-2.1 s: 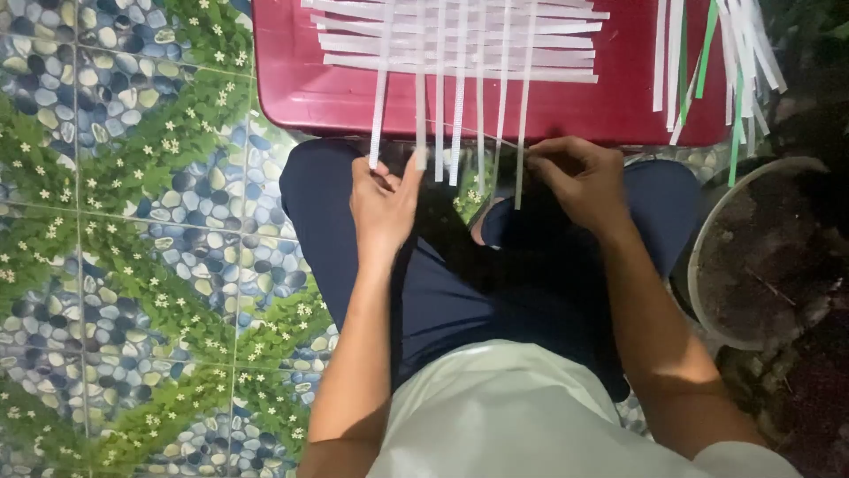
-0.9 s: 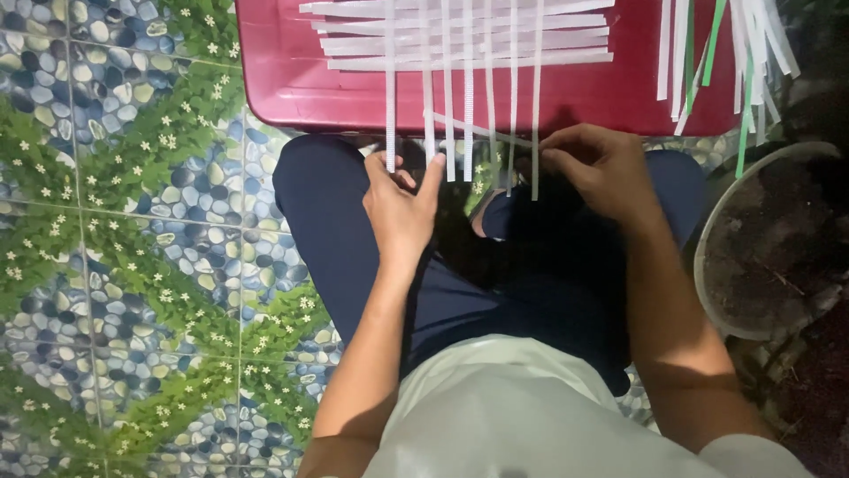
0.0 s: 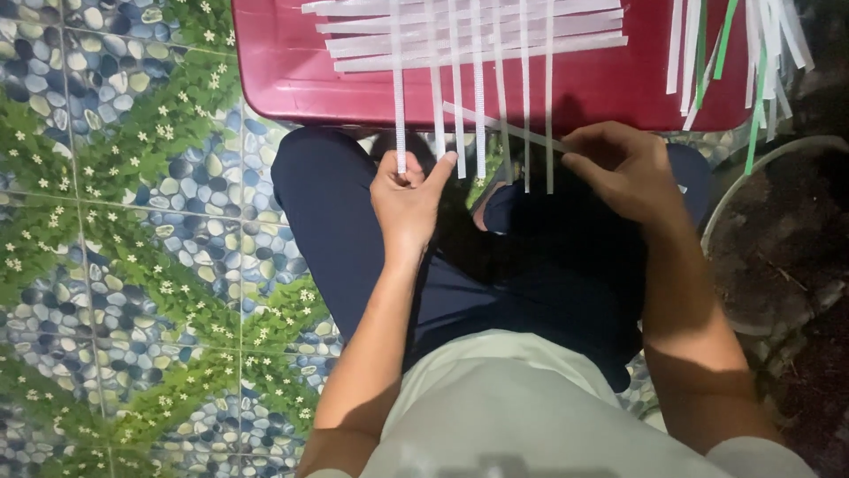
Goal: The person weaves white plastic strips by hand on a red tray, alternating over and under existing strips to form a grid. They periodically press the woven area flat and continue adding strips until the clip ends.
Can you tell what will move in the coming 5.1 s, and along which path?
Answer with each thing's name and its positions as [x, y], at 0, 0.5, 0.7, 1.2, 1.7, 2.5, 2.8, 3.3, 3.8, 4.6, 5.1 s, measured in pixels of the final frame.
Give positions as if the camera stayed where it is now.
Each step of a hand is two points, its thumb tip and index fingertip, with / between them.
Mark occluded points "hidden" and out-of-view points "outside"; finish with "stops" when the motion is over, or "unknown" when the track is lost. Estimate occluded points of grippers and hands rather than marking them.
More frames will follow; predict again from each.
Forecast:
woven white strip mat: [470, 19] [468, 20] [467, 20] [467, 23] [468, 25] [467, 27] [466, 30] [464, 29] [458, 26] [458, 18] [453, 10]
white plastic strip: [562, 146] [561, 148] [559, 148] [560, 153] [555, 152] [550, 154] [549, 145] [532, 123] [511, 114] [491, 102] [480, 90]
left hand: [447, 159]/[421, 177] [444, 158]/[412, 183] [441, 157]/[412, 183] [438, 160]/[410, 184] [437, 159]/[410, 184] [434, 159]/[407, 183] [435, 159]/[410, 183] [438, 158]/[409, 185] [433, 159]/[403, 186] outside [416, 13]/outside
right hand: [559, 158]/[562, 139] [557, 159]/[559, 141] [558, 156]/[557, 141] [559, 161]/[557, 146] [555, 160]/[551, 145] [552, 160]/[550, 147] [554, 154]/[552, 132] [545, 135]/[553, 119] [545, 128]/[555, 107] [538, 106]/[547, 98] [540, 99]/[548, 79]

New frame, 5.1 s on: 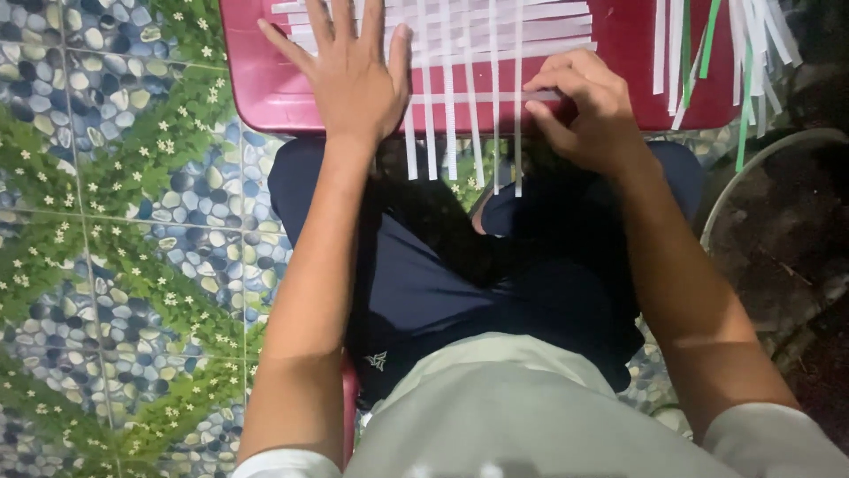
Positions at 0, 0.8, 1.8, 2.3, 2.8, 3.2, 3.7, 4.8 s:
white plastic strip: [467, 97] [467, 102] [462, 77] [460, 73] [458, 68] stops
left hand: [402, 25]/outside [393, 31]/outside [381, 22]/outside stops
right hand: [526, 103]/[533, 83] [486, 113]/outside [474, 81]/outside unknown

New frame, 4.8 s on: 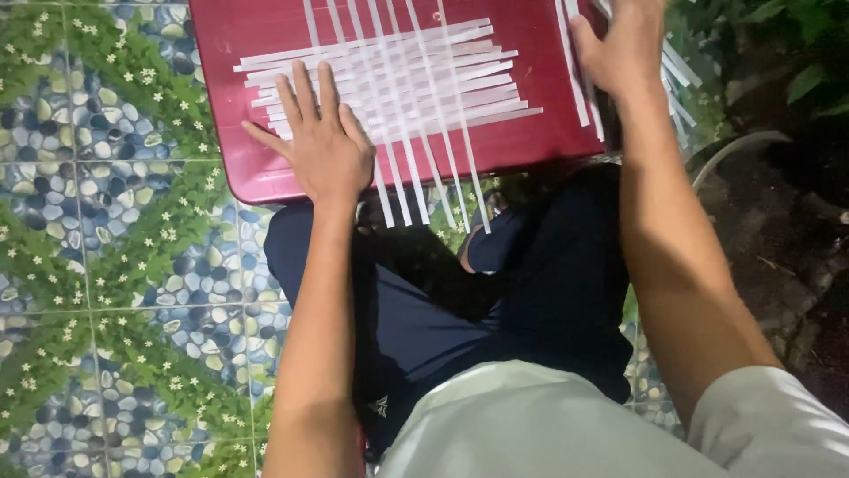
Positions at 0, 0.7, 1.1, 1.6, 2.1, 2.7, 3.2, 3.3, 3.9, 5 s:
woven white strip mat: [387, 90] [368, 100] [361, 101] [361, 101] [361, 101] [356, 103] [356, 105] [356, 104] [352, 107] [361, 101]
white plastic strip: [409, 134] [387, 142] stops
white plastic strip: hidden [571, 17] [580, 25] [580, 76] [574, 185] [562, 188] [572, 174] [562, 177] [563, 182] [534, 167]
left hand: [342, 104]/[321, 60] [315, 124]/[288, 80] [423, 265]/[434, 281] [394, 232]/[434, 228] [431, 209]/[466, 217] [433, 227]/[471, 229] [446, 223]/[475, 233] [433, 227]/[475, 227] [429, 224]/[470, 220] [422, 209]/[423, 214]
right hand: [576, 15]/outside [585, 39]/[582, 29] [589, 45]/[589, 49] [588, 90]/[576, 94] [577, 191]/[569, 191] [555, 190]/[547, 185] [568, 178]/[556, 176] [550, 182]/[541, 183] [556, 187]/[544, 183] [531, 173]/[519, 166]

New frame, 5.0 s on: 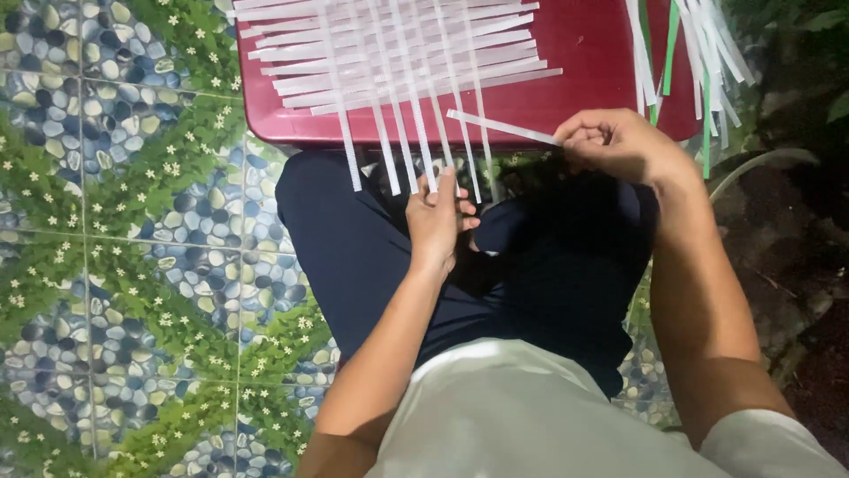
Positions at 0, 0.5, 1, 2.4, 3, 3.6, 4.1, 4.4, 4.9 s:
woven white strip mat: [401, 45] [394, 44] [393, 49] [392, 51] [390, 59] [389, 63] [391, 63] [390, 63] [396, 56]
white plastic strip: [573, 143] [565, 137] [552, 152] [549, 171] [538, 174] [534, 168] [533, 169] [535, 168] [525, 166]
left hand: [449, 172]/[447, 179] [418, 181]/[442, 181] [456, 179]/[430, 178] [435, 175]/[447, 193] [420, 187]/[436, 207] [432, 193]/[413, 201] [440, 196]/[424, 215] [368, 199]/[428, 207] [386, 196]/[416, 215]
right hand: [570, 149]/[557, 141] [550, 143]/[552, 130] [546, 154]/[535, 143] [538, 168]/[528, 159] [528, 174]/[518, 164] [529, 170]/[516, 158] [525, 171]/[513, 161] [529, 170]/[517, 160] [521, 165]/[508, 155]

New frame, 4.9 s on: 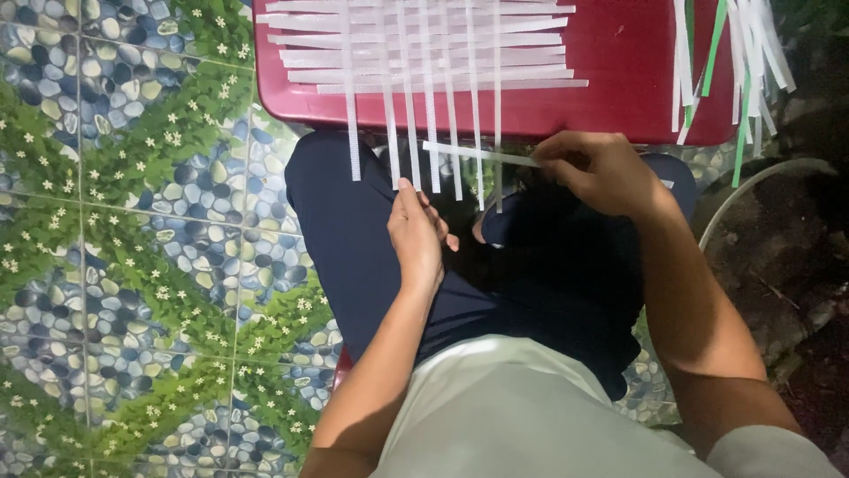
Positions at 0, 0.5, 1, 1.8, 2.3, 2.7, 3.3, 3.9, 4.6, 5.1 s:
white plastic strip: [549, 163] [543, 168] [540, 166] [527, 152] [525, 147] [519, 134] [514, 136] [512, 139] [500, 136] [476, 129]
left hand: [400, 185]/[431, 207] [416, 177]/[419, 194] [416, 173]/[410, 185] [412, 171]/[418, 192] [374, 190]/[396, 207] [265, 100]/[219, 56] [334, 62]/[322, 10] stops
right hand: [545, 162]/[532, 150] [533, 165]/[520, 156] [532, 166]/[520, 156] [523, 161]/[512, 145] [523, 157]/[529, 138] [508, 143]/[520, 131] [506, 146]/[514, 136] [514, 137]/[508, 123] [523, 144]/[524, 133] [505, 142]/[516, 133]

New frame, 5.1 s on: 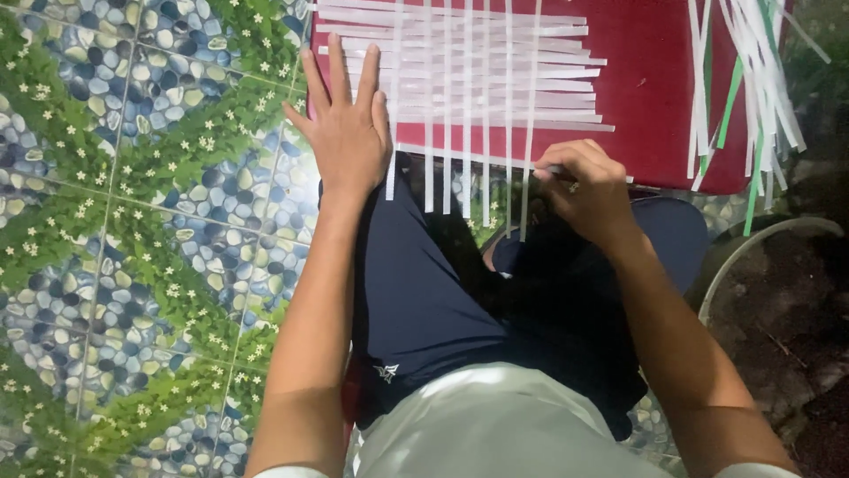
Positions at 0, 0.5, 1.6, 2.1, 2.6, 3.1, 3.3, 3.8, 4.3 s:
right hand: [531, 175]/[541, 168] [549, 165]/[550, 173] [544, 166]/[549, 167] [550, 159]/[542, 168] [536, 159]/[538, 161] [543, 160]/[544, 161] [546, 159]/[539, 153] [435, 165]/[447, 154] [444, 158]/[442, 163]

